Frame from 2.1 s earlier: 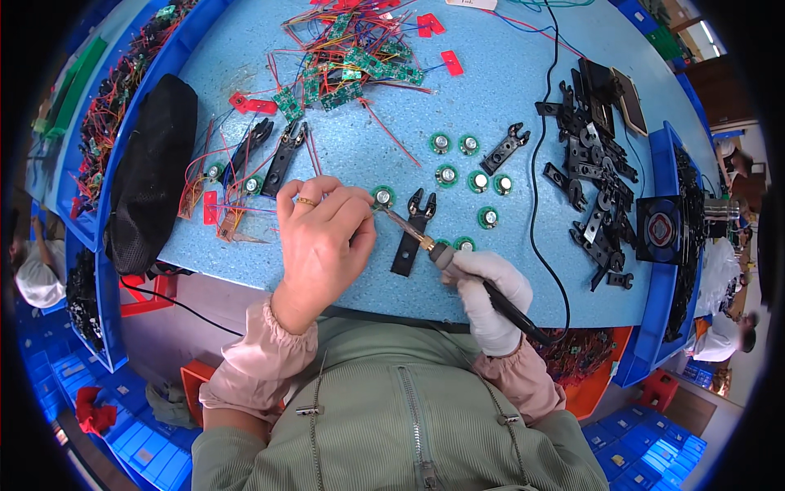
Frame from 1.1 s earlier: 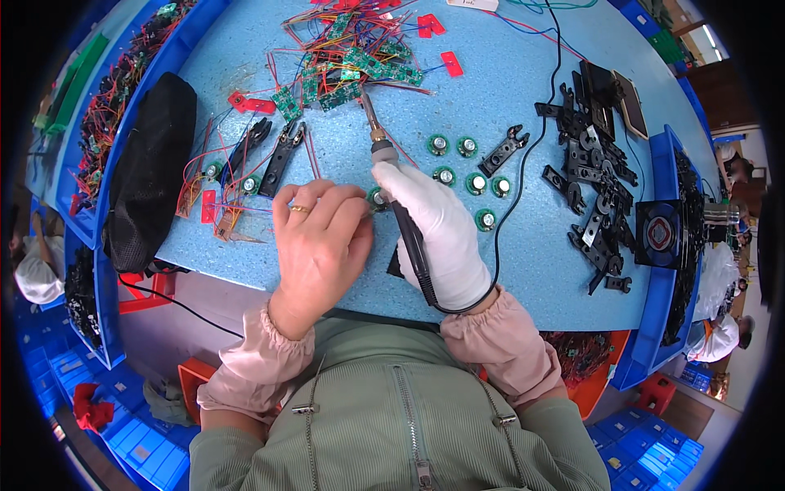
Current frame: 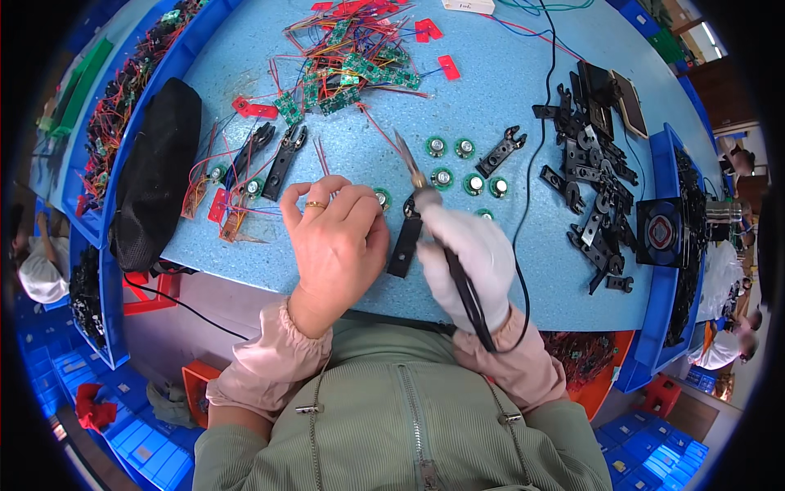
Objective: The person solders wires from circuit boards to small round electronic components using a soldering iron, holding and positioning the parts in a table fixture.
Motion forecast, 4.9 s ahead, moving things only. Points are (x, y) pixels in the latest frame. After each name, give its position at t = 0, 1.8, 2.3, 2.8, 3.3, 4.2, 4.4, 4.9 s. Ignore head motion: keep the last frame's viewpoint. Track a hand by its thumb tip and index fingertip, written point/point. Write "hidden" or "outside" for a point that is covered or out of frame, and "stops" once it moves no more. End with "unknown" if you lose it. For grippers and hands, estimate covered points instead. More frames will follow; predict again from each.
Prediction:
soldering iron: (430, 206) (438, 261) (445, 252) (417, 188) (424, 190) (441, 188) stops
circuit board with wires and red tab: hidden hidden hidden hidden (345, 228) (354, 243) stops
left hand: (371, 220)/(377, 211) (369, 216)/(377, 210) (367, 215)/(377, 208) (370, 226)/(375, 201) (272, 201)/(275, 187) (313, 216)/(317, 201) (315, 219)/(327, 197) (276, 197)/(273, 174)
right hand: (422, 247)/(423, 210) (429, 292)/(437, 268) (430, 292)/(434, 265) (420, 246)/(408, 195) (421, 251)/(410, 203) (431, 244)/(431, 199) stops

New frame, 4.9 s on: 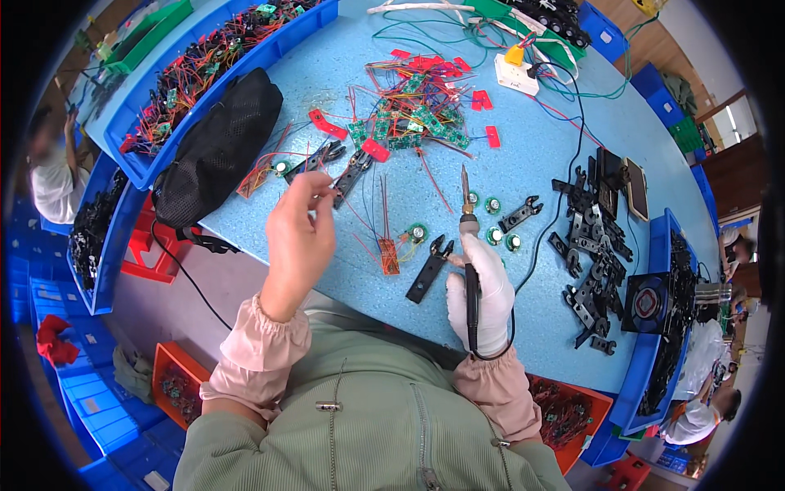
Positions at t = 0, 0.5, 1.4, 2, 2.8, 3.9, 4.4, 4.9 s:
soldering iron: (470, 231) (472, 230) (477, 204) (470, 209) (483, 247) (478, 293) (477, 292) (497, 272)
left hand: (329, 206)/(333, 185) (361, 175)/(358, 159) (444, 228)/(451, 222) (432, 202)/(435, 193) (407, 248)/(421, 235) (407, 260)/(417, 253) stops
right hand: (451, 276)/(464, 239) (454, 272)/(466, 236) (467, 228)/(467, 217) (446, 242)/(451, 230) (463, 283)/(470, 265) (484, 310)/(481, 291) (483, 309)/(480, 290) (480, 303)/(492, 275)

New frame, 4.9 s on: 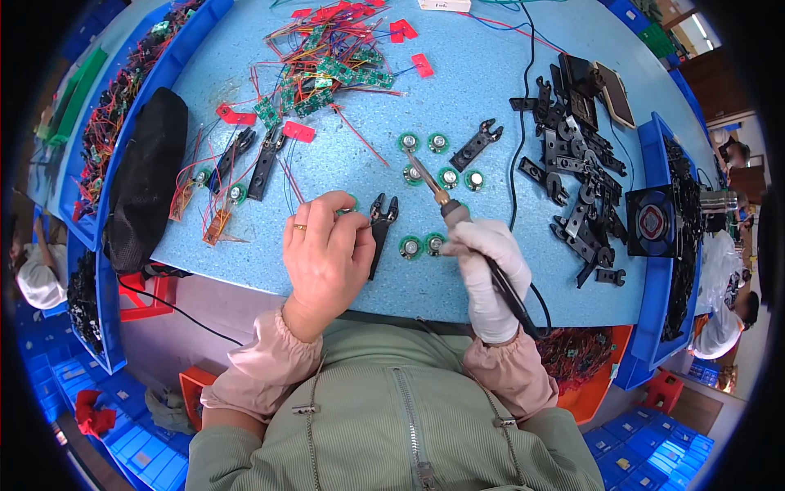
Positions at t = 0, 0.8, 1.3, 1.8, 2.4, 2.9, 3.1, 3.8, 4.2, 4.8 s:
soldering iron: (460, 221) (380, 177) (382, 174) (383, 173) (385, 173) (396, 166) (397, 166) (448, 264) stops
black forked plastic piece: (379, 237) (377, 237) (378, 235) (378, 235) (378, 234) (382, 219) (383, 217) stops
right hand: (448, 262)/(452, 227) (386, 228)/(364, 189) (389, 226)/(366, 187) (390, 226)/(368, 186) (389, 227)/(372, 185) (403, 219)/(383, 175) (408, 220)/(387, 176) (454, 288)/(451, 271) (453, 285)/(450, 272) (446, 284)/(448, 269)

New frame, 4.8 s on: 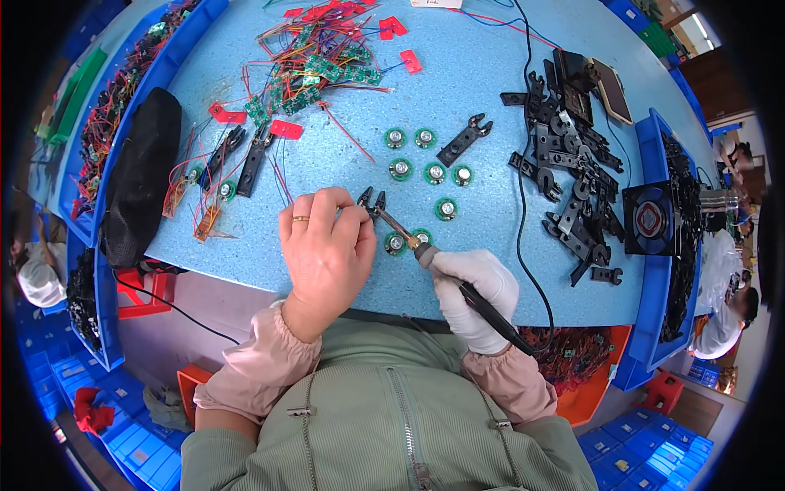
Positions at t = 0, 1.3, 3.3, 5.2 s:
soldering iron: (432, 259) (458, 103) (388, 155) (439, 265)
right hand: (434, 281)/(434, 265) (453, 154)/(450, 103) (401, 216)/(385, 166) (431, 287)/(440, 269)

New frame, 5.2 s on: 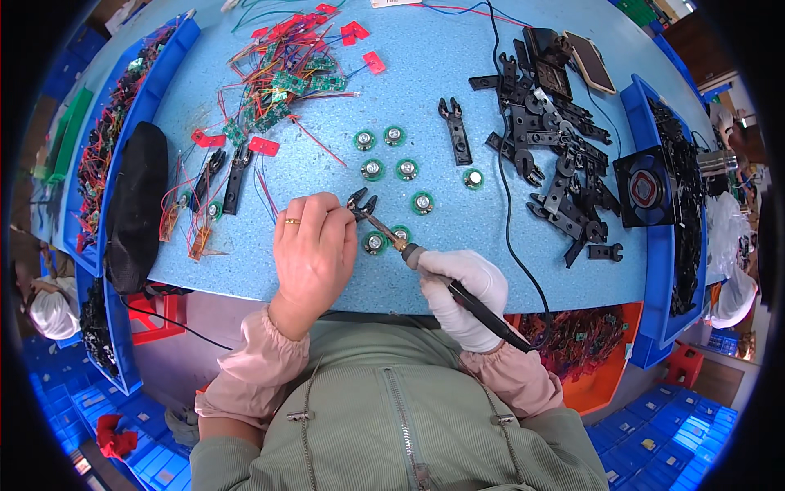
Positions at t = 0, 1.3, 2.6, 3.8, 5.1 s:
soldering iron: (421, 260) (479, 87) (428, 201) (424, 208) (369, 169)
black forked plastic piece: (456, 133) (456, 125) (410, 246) (408, 246) hidden
right hand: (417, 282)/(421, 264) (468, 146)/(466, 89) (413, 268)/(413, 208) (409, 268)/(411, 214) (371, 223)/(356, 170)

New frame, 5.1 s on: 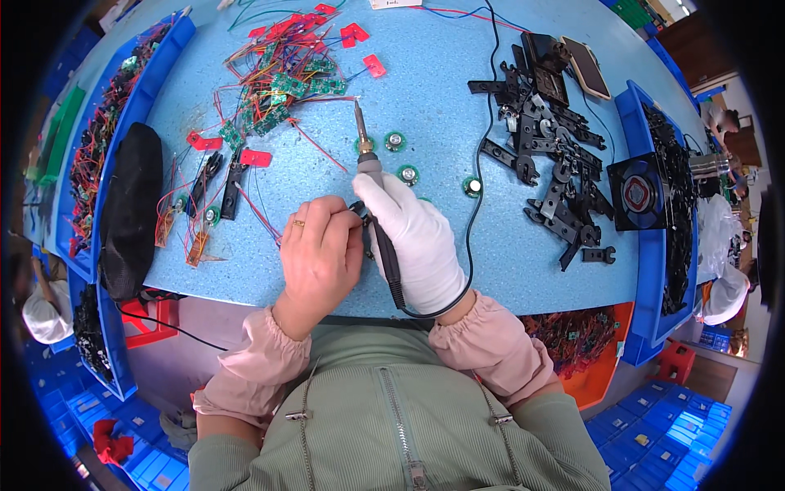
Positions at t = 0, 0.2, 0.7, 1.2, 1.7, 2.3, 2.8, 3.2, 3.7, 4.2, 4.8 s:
soldering iron: (370, 174) (369, 172) (365, 173) (363, 175) (362, 178) (399, 183) (436, 198) (415, 195) (382, 190) (436, 138) (437, 136)
black forked plastic piece: (359, 215) (358, 215) (357, 217) (354, 218) (353, 221) (349, 239) (249, 206) (212, 205) stops
black forked plastic piece: hidden hidden hidden hidden hidden (394, 227) (419, 221) (403, 225) (380, 230) (378, 246) (378, 246)
small round green speaker: (376, 248) (376, 248) (376, 248) (376, 248) (376, 248) (376, 248) (376, 248) (376, 248) (325, 222) stops
circuit board with wires and red tab: hidden hidden hidden hidden hidden (273, 222) (201, 221) (184, 250) stops
green circuit board with wires: hidden hidden hidden hidden hidden hidden hidden hidden hidden (271, 110) outside
left hand: (353, 230)/(355, 220) (351, 229)/(353, 219) (346, 225)/(347, 214) (348, 233)/(349, 221) (347, 242)/(350, 229) (345, 252)/(346, 232) (252, 233)/(244, 200) (370, 263)/(365, 222) (312, 227)/(303, 207) (263, 126)/(254, 120) outside
right hand: (372, 228)/(358, 176) (369, 227)/(355, 174) (372, 229)/(353, 176) (370, 228)/(351, 179) (367, 227)/(349, 180) (403, 245)/(381, 188) (424, 251)/(420, 203) unknown

